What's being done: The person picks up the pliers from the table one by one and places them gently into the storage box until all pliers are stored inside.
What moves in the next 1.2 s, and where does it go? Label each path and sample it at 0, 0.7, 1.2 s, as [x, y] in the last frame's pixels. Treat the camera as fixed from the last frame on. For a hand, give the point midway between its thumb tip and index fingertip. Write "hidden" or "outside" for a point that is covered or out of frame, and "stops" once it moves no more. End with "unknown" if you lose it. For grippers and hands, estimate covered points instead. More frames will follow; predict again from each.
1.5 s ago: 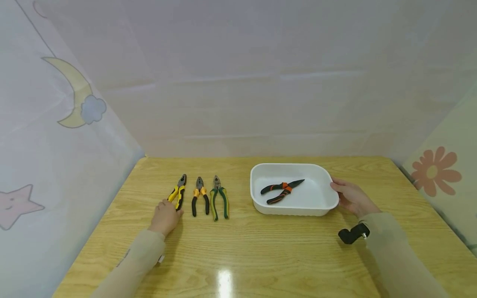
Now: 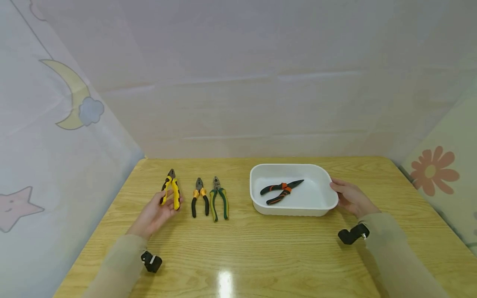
yellow-handled pliers with black patches: [171, 185] [178, 180] [183, 179]
left hand: [174, 190] [179, 185] [183, 185]

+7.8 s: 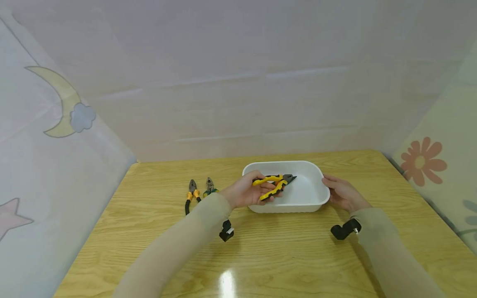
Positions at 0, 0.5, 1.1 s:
yellow-handled pliers with black patches: [277, 183] [282, 184] [291, 187]
left hand: [274, 185] [280, 185] [290, 186]

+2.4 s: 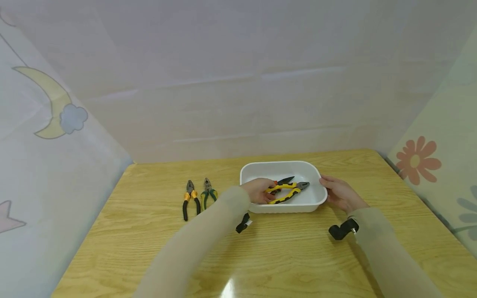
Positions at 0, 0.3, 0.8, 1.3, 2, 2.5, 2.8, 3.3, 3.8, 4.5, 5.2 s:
left hand: [281, 186] [280, 191] [267, 181] [262, 179] [252, 175] [244, 175] [238, 172] [238, 179] [233, 180] [222, 182] [209, 183]

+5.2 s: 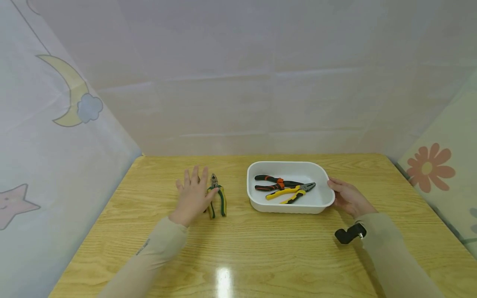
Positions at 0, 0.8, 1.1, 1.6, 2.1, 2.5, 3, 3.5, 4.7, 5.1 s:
left hand: [216, 178] [207, 184] [202, 188] [197, 195] [198, 199] [197, 201] [196, 201] [195, 202] [196, 193] [195, 191]

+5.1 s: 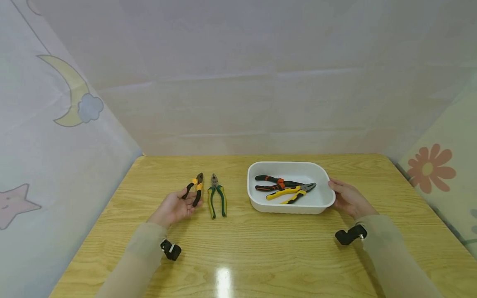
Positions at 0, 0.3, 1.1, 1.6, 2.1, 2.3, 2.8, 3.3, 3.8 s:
black-handled pliers with orange-yellow collars: [196, 186] [197, 183] [200, 180] [203, 179] [207, 179] [209, 179] [213, 181] [218, 182] [226, 184]
left hand: [196, 191] [196, 189] [198, 186] [202, 186] [204, 186] [205, 186] [209, 187] [215, 188] [222, 189]

